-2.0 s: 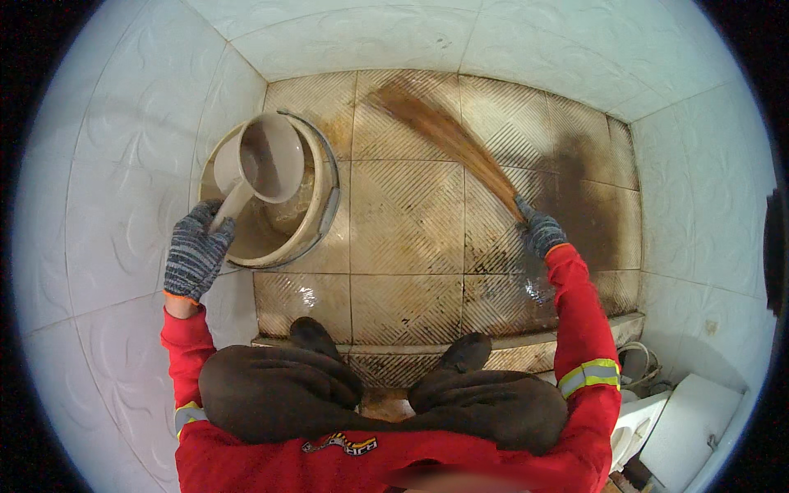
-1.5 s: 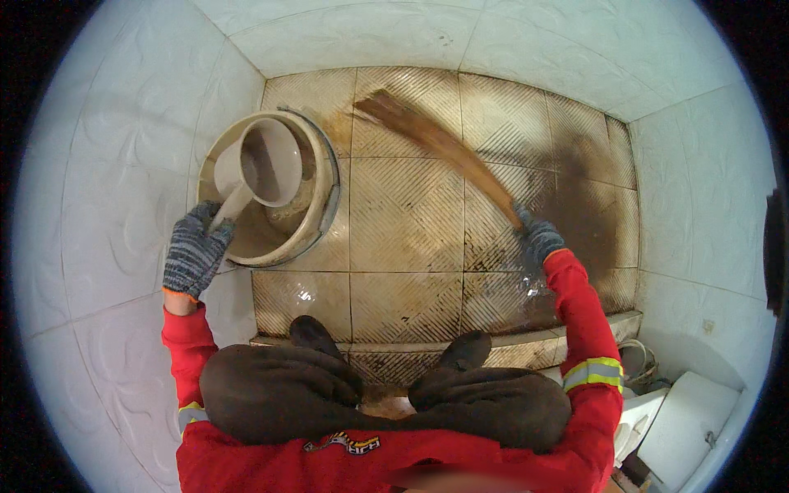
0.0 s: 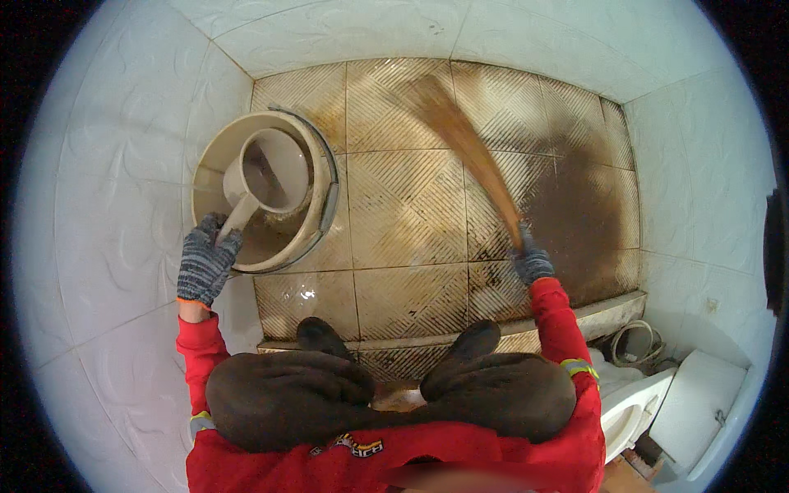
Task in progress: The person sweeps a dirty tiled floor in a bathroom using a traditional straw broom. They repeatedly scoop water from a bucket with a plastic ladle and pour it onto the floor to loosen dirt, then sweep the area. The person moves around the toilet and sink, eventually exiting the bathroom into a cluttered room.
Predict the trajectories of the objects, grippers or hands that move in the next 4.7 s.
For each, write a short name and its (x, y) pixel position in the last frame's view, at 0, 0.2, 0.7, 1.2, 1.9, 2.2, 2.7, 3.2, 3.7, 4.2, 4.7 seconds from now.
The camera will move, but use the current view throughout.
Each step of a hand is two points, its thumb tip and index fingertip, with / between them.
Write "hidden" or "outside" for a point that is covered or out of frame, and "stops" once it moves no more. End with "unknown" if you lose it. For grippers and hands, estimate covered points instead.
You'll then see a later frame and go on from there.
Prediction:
straw broom: (488, 175) (533, 182) (535, 188) (477, 176) (487, 183) (500, 199) (451, 210) (482, 200) (440, 232) (464, 201) (576, 179)
beige plastic water ladle: (264, 180) (261, 183) (269, 190) (263, 191) (276, 185) (277, 190) (270, 196) (263, 192) (276, 194) (226, 104) (373, 32)
left hand: (233, 235)/(227, 225) (234, 237)/(227, 226) (241, 238)/(236, 228) (237, 238)/(234, 233) (252, 228)/(247, 224) (252, 233)/(247, 226) (245, 242)/(238, 232) (255, 234)/(247, 216) (258, 225)/(252, 223) (159, 192)/(154, 175) (388, 29)/(372, 32)
right hand: (516, 253)/(523, 226) (527, 246)/(541, 222) (525, 244)/(537, 223) (499, 241)/(503, 221) (511, 260)/(517, 230) (499, 264)/(507, 237) (495, 291)/(494, 259) (514, 280)/(518, 253) (503, 314)/(499, 281) (495, 276)/(497, 245) (565, 230)/(579, 213)

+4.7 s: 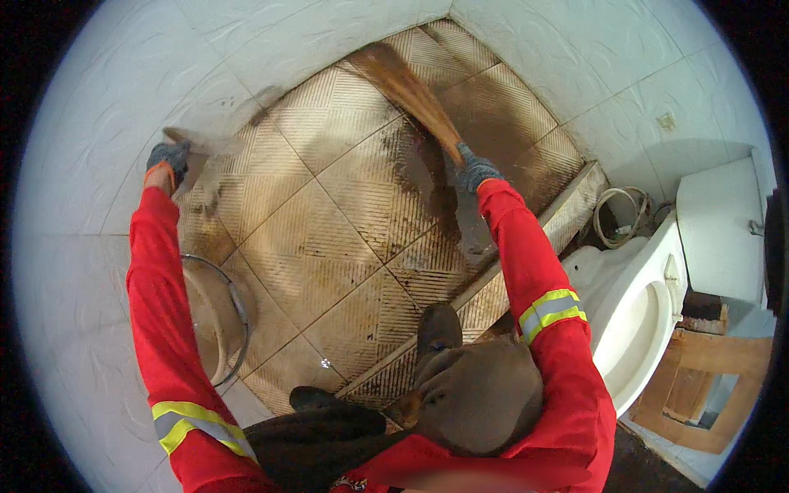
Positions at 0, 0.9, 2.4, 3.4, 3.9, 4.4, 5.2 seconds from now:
straw broom: (434, 120) (363, 177) (468, 95) (422, 100) (492, 153) (345, 163) (395, 229)
beige plastic water ladle: (182, 155) (223, 138) (287, 227) (289, 233) (308, 242) (301, 255) (208, 248)
left hand: (189, 145)/(183, 155) (238, 151)/(228, 153) (265, 294)/(257, 278) (267, 312)/(260, 298) (273, 313)/(269, 294) (268, 328)/(262, 308) (177, 347)/(167, 324)
right hand: (458, 171)/(463, 145) (393, 248)/(400, 208) (473, 121)/(487, 107) (417, 109)/(432, 95) (480, 175)/(496, 170) (348, 221)/(363, 189) (358, 284)/(363, 273)

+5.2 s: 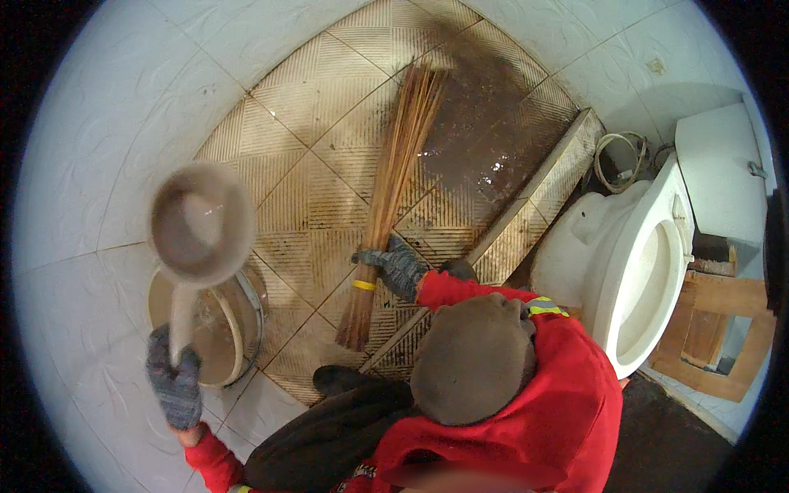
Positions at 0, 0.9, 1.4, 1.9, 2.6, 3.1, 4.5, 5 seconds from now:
straw broom: (390, 191) (308, 210) (294, 194) (370, 214) (404, 237) (331, 150) (318, 224) (377, 235)
beige plastic water ladle: (200, 239) (198, 316) stops
left hand: (185, 353)/(171, 332) (248, 328)/(226, 299) (300, 258)/(274, 226) (342, 297)/(331, 259) (355, 341)/(355, 300) (321, 207)/(313, 158) (309, 310)/(291, 268) (316, 332)/(313, 284)
right hand: (361, 253)/(364, 241) (310, 292)/(307, 269) (345, 339)/(335, 318) (346, 340)/(339, 328) unknown

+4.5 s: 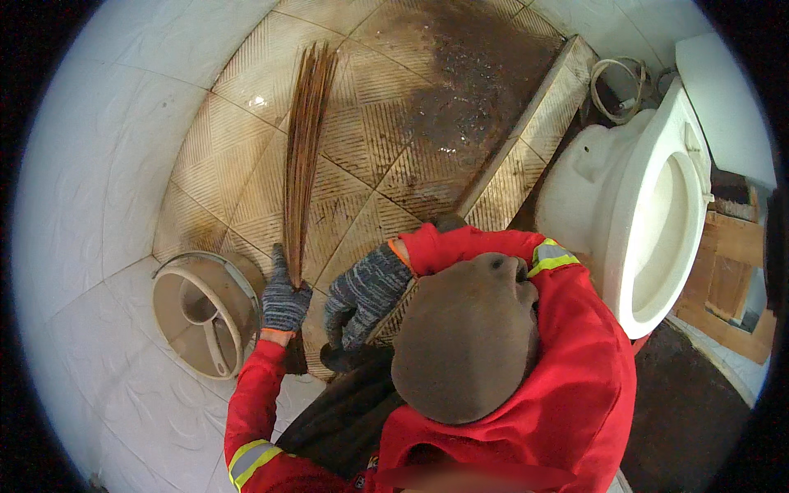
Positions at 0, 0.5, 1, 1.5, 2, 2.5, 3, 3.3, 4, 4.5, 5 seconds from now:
straw broom: (298, 197) (359, 198) (308, 65) (378, 86) (368, 132) (293, 203) (271, 258) (307, 237) (268, 209) (307, 201) (223, 390)
left hand: (303, 285)/(277, 247) (310, 307)/(297, 259) (311, 114)/(292, 77) (332, 141)/(348, 102) (302, 196)/(326, 143) (309, 286)/(268, 242) (305, 312)/(268, 291) (316, 321)/(289, 287) (287, 297)/(256, 263) (269, 303)/(250, 232) outside/(169, 425)

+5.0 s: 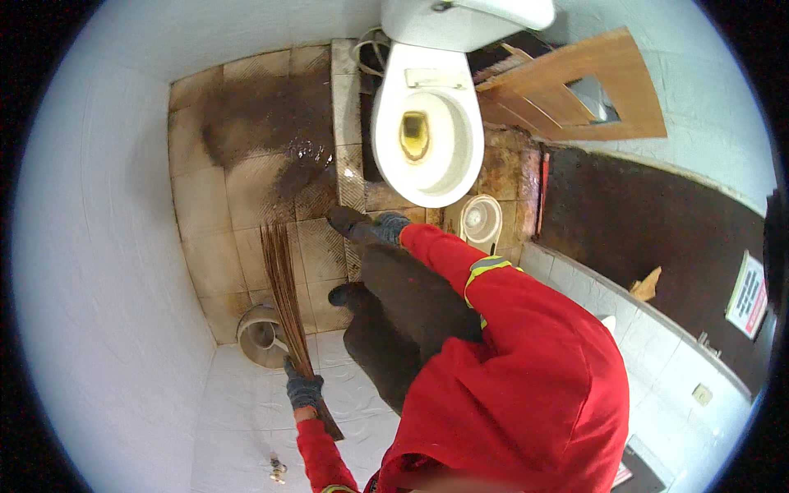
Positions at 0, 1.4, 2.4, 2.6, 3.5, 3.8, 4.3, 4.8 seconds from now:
straw broom: (292, 327) (337, 372) hidden hidden hidden hidden hidden hidden
brown wooden door: (653, 240) (653, 240) (653, 240) (653, 240) (651, 277) (649, 290) (671, 224) (671, 171)
left hand: (318, 377)/(284, 355) (357, 417)/(330, 405) (327, 272)/(312, 255) (329, 289)/(321, 286) (424, 245)/(411, 238) (451, 239)/(442, 228) (571, 262)/(579, 238) (685, 246)/(692, 214)
right hand: (371, 233)/(373, 228) (475, 323)/(476, 325) (565, 294)/(562, 289) (619, 292)/(615, 289) unknown

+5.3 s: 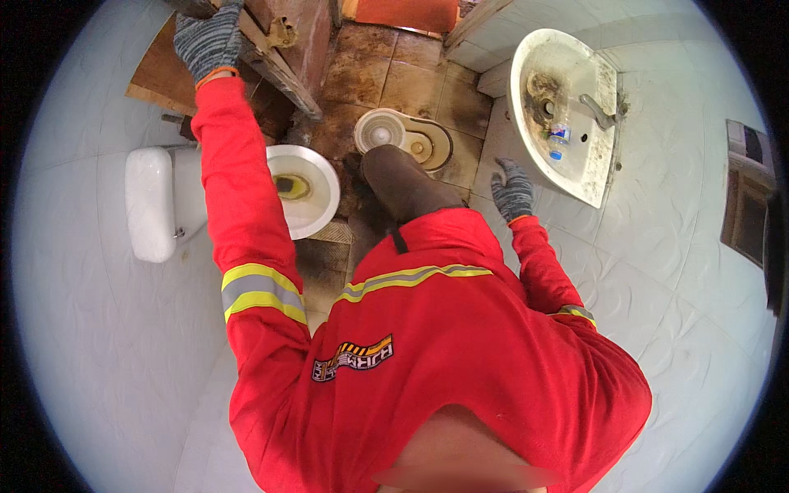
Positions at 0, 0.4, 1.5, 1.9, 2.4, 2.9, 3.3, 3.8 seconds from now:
brown wooden door: (265, 25) (265, 5) outside outside outside outside outside hidden
left hand: outside/(208, 2) outside outside/(209, 5) outside/(196, 12) (229, 11)/(184, 20) (190, 93)/(169, 96) (301, 25)/(287, 34) outside
right hand: (496, 175)/(499, 158) (478, 200)/(483, 187) (484, 215)/(489, 212) (478, 205)/(481, 208) (472, 150)/(474, 149) (450, 64)/(449, 62) outside outside

